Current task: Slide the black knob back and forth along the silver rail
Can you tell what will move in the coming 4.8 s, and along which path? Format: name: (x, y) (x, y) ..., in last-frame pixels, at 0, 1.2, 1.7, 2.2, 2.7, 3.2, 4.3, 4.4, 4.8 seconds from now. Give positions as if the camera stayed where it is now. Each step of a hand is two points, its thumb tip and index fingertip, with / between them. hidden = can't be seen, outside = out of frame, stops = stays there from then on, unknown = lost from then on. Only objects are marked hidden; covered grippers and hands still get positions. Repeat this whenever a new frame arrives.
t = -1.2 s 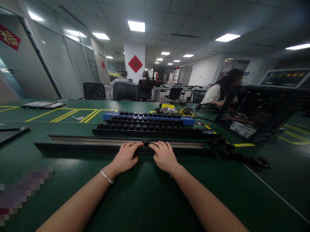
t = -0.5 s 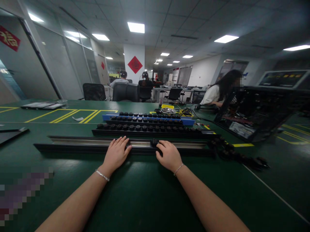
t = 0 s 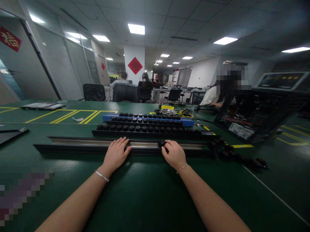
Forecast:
black socket knob: (163, 143) (170, 144) (175, 144) (185, 143) (192, 143) (200, 144) (212, 144) stops
right hand: (163, 148)/(163, 149) (168, 145)/(169, 142) (174, 145)/(174, 140) (185, 145)/(184, 141) (192, 145)/(192, 141) (199, 146)/(199, 142) (209, 146)/(210, 141) (210, 145)/(211, 142) (212, 145)/(213, 141)

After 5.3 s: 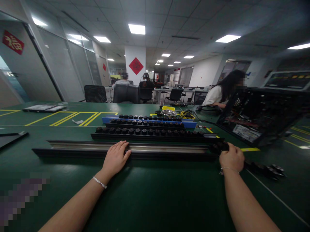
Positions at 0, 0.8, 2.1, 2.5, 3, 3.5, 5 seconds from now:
black rail filled with sockets: (153, 134) (151, 134) (124, 164) (123, 162) (122, 164) (120, 162) (119, 162)
left hand: (130, 151)/(129, 144) (127, 139)/(131, 130) (75, 171)/(92, 152) (73, 168)/(90, 152) (123, 167)/(125, 150) (137, 166)/(140, 151) (142, 174)/(151, 164)
right hand: (227, 151)/(228, 143) (189, 142)/(184, 131) (180, 174)/(173, 156) (171, 174)/(167, 156) (191, 160)/(191, 157) (184, 159)/(184, 152) (191, 158)/(191, 153)

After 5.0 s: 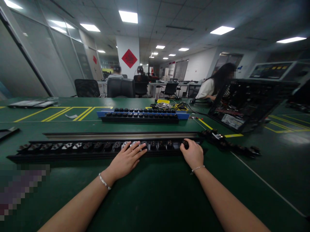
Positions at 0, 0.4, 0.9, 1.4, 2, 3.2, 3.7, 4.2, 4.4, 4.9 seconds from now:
black rail filled with sockets: (117, 149) (116, 149) (116, 149) (117, 144) (122, 139) stops
black socket knob: (186, 144) (188, 144) (195, 143) (190, 138) (190, 135) (199, 135) (202, 136) (207, 136) (209, 136) hidden
left hand: (139, 160)/(147, 151) (138, 159)/(147, 151) (134, 156)/(147, 150) (134, 149)/(147, 145) (137, 147)/(146, 140) stops
right hand: (183, 144)/(184, 140) (186, 144)/(187, 140) (192, 144)/(193, 140) (189, 138)/(190, 134) (188, 136)/(189, 132) (195, 136)/(197, 133) (198, 136)/(201, 134) unknown

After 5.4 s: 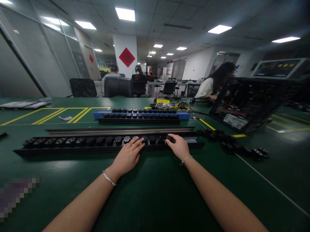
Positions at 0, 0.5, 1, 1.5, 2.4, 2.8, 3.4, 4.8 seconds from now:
black socket knob: (170, 139) (172, 139) (174, 139) (177, 139) (183, 138) (187, 138) (194, 137) (220, 141)
right hand: (167, 140)/(168, 136) (170, 140)/(169, 135) (172, 140)/(172, 135) (174, 139)/(175, 135) (180, 139)/(180, 135) (184, 139)/(185, 135) (191, 138)/(193, 135) (216, 143)/(219, 139)

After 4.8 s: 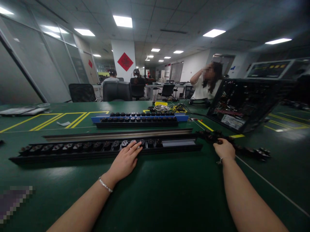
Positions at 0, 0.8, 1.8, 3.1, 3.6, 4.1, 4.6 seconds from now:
black socket knob: (158, 142) (158, 142) (162, 143) (168, 142) (172, 142) (176, 141) (178, 140)
right hand: (215, 144)/(217, 141) (179, 135)/(177, 133) (159, 144)/(159, 139) (167, 143)/(167, 139) (170, 143)/(170, 139) (174, 142)/(174, 139) (177, 141)/(177, 138)

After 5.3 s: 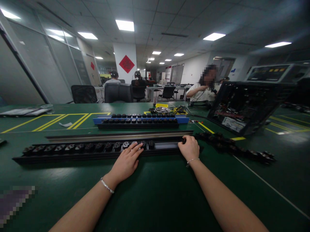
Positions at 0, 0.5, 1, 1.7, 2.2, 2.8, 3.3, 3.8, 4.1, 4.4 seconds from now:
black socket knob: (184, 140) (188, 140) (191, 142) (197, 141) (207, 142) (213, 142) hidden hidden hidden hidden
black socket knob: (151, 144) (151, 144) (151, 144) (151, 144) (151, 144) (151, 144) (151, 144) (154, 144) (156, 144) (159, 144)
right hand: (182, 143)/(183, 138) (186, 142)/(188, 137) (187, 143)/(194, 141) (193, 142)/(198, 141) (201, 142)/(207, 142) (209, 143)/(214, 140) (157, 144)/(159, 141) (150, 145)/(153, 143) (153, 145)/(156, 144) (156, 145)/(159, 144)

